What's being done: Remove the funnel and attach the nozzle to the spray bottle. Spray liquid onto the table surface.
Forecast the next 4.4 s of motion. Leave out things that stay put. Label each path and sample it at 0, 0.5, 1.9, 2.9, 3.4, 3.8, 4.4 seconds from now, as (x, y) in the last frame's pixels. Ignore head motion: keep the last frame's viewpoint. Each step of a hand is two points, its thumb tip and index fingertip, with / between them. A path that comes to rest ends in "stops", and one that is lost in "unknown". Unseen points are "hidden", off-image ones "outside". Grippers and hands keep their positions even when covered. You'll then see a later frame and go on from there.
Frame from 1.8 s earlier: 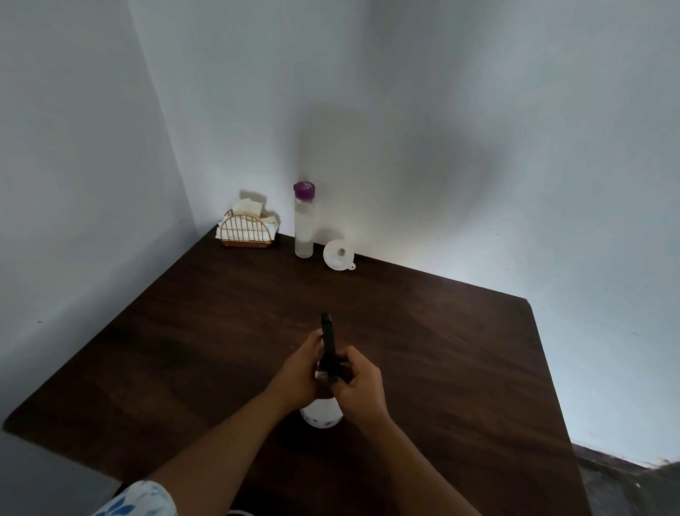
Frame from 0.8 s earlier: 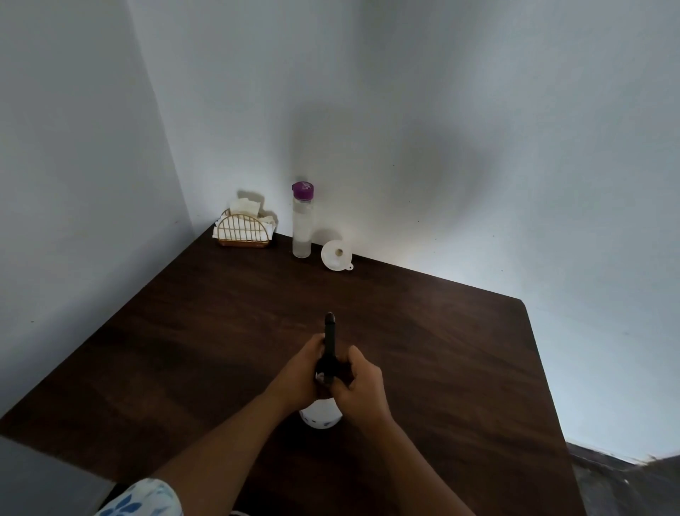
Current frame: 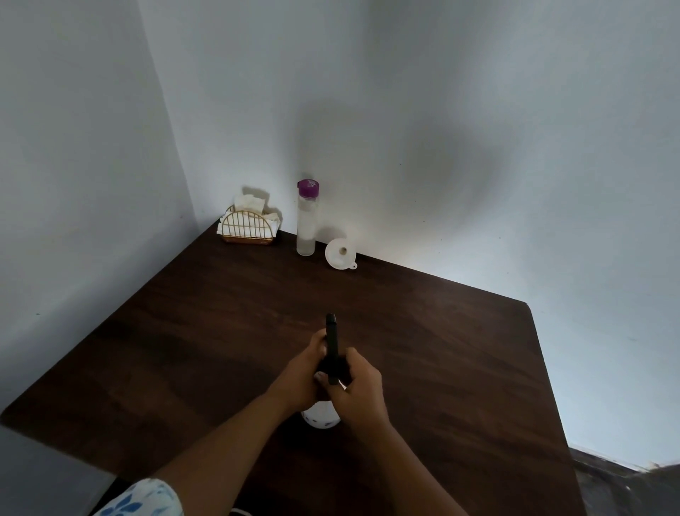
white spray bottle with black trigger nozzle: (322, 405) (320, 408) (324, 421) (370, 472) (368, 478) (367, 484) (364, 492)
left hand: (325, 378)/(323, 329) (336, 372)/(336, 337) (340, 387)/(335, 340) (334, 472)/(317, 458) (331, 465)/(314, 445) (331, 471)/(315, 445) (332, 474)/(316, 461)
right hand: (316, 374)/(328, 368) (316, 377)/(327, 373) (308, 363)/(313, 344) (368, 401)/(348, 408) unknown

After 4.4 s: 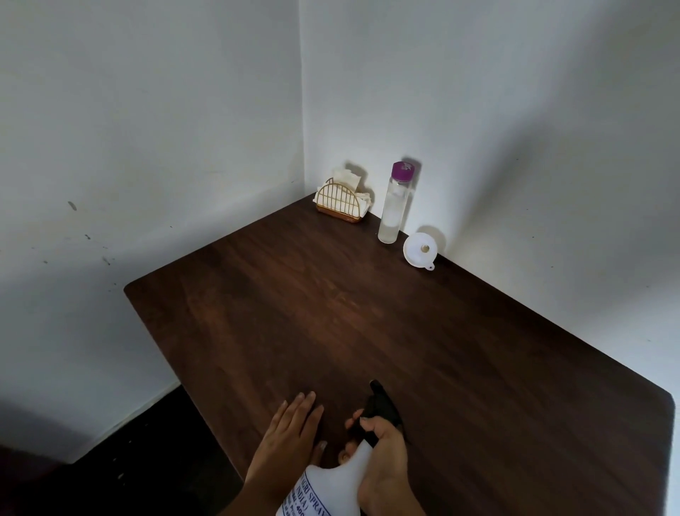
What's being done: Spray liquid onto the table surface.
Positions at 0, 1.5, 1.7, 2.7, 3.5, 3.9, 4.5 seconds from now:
white spray bottle with black trigger nozzle: (336, 485) (336, 509) (355, 498) outside outside outside outside
left hand: (320, 453)/(315, 435) (320, 436)/(315, 409) (321, 434)/(319, 399) stops
right hand: (356, 428)/(351, 426) (350, 427)/(344, 420) (341, 417)/(338, 397) (377, 440)/(376, 449) (370, 437)/(369, 446) (372, 440)/(370, 441) (377, 430)/(376, 437)

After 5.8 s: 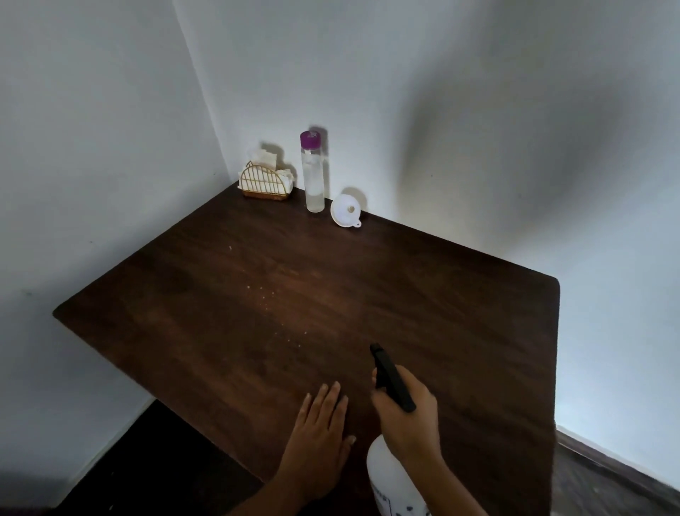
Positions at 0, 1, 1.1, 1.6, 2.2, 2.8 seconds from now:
white spray bottle with black trigger nozzle: (389, 472) outside outside (416, 507) (415, 502) (415, 500)
left hand: (353, 452)/(340, 425) (363, 442)/(358, 396) stops
right hand: (372, 391)/(368, 383) (412, 431)/(412, 415) (412, 431)/(411, 421) (402, 424)/(402, 413) (398, 419)/(399, 405) (402, 418)/(403, 405)

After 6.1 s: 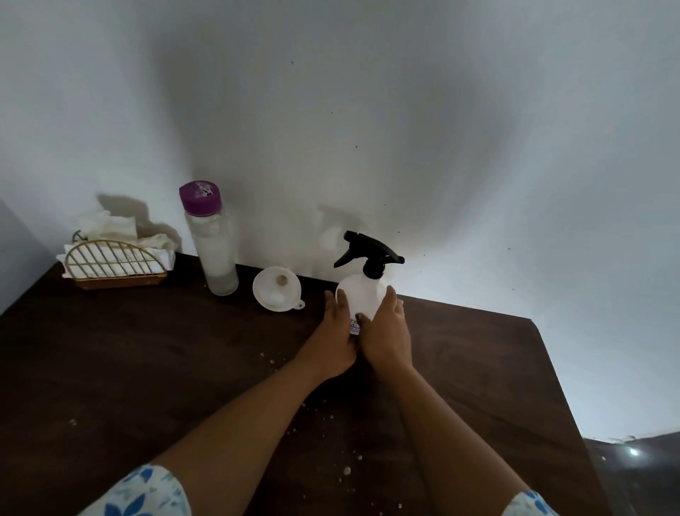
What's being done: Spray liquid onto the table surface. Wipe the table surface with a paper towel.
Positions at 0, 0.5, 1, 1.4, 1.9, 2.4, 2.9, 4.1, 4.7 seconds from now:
white paper towel: (109, 227) (109, 227) (109, 227) (109, 227) (109, 227) (104, 222) (84, 285) (91, 424) (194, 358)
right hand: (363, 311)/(389, 283) (371, 290)/(447, 217) (441, 284)/(505, 154) (197, 378)/(235, 285) (42, 294)/(70, 242) (97, 240)/(125, 218) (103, 274)/(105, 257) outside/(111, 414) (150, 404)/(202, 355)

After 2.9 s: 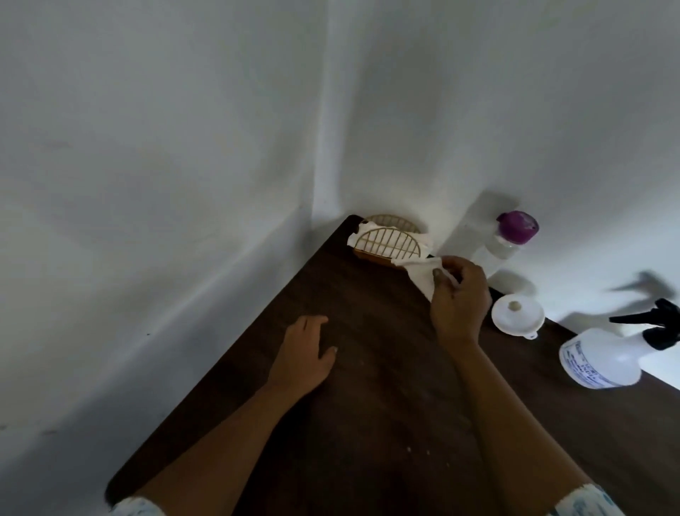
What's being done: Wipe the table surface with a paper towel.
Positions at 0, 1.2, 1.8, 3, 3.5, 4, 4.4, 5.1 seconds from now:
white paper towel: (424, 273) (393, 374) (451, 351) (515, 370) (406, 462) outside outside outside
left hand: (337, 343)/(326, 312) (281, 447)/(278, 420) (280, 415)/(281, 391) (393, 461)/(386, 434) outside/(364, 486) outside/(453, 501) outside outside
right hand: (440, 270)/(444, 257) (356, 419)/(389, 368) (415, 373)/(445, 347) (485, 396)/(502, 363) outside/(393, 458) outside outside outside

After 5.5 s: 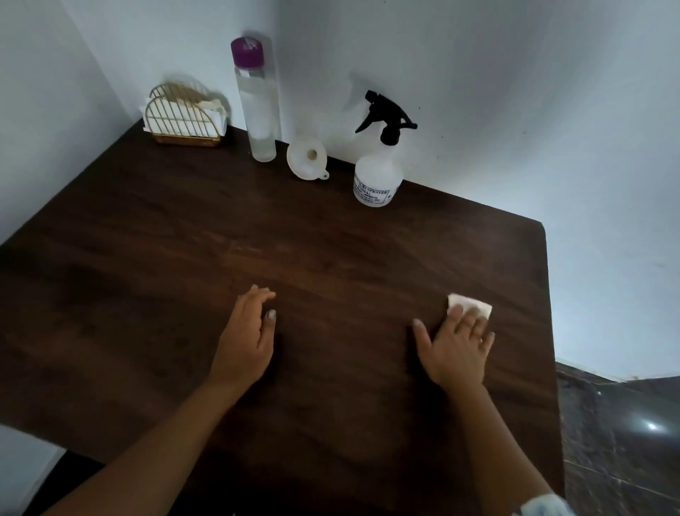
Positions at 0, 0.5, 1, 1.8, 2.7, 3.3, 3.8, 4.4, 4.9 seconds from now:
white paper towel: (469, 307) (421, 254) (268, 245) (239, 201) (72, 212) (311, 227) (441, 361) (506, 412) (639, 401)
left hand: (270, 311)/(272, 292) (255, 297)/(258, 278) (234, 293)/(236, 273) (115, 305)/(114, 287) (47, 282)/(54, 267) (137, 267)/(143, 252) (360, 346)/(350, 319) (496, 409)/(495, 401) (623, 412)/(627, 416)
right hand: (417, 320)/(464, 307) (376, 268)/(413, 251) (247, 285)/(268, 247) (211, 237)/(237, 203) (66, 264)/(67, 222) (287, 258)/(308, 226) (443, 400)/(433, 352) (510, 411)/(514, 404) (631, 404)/(642, 387)

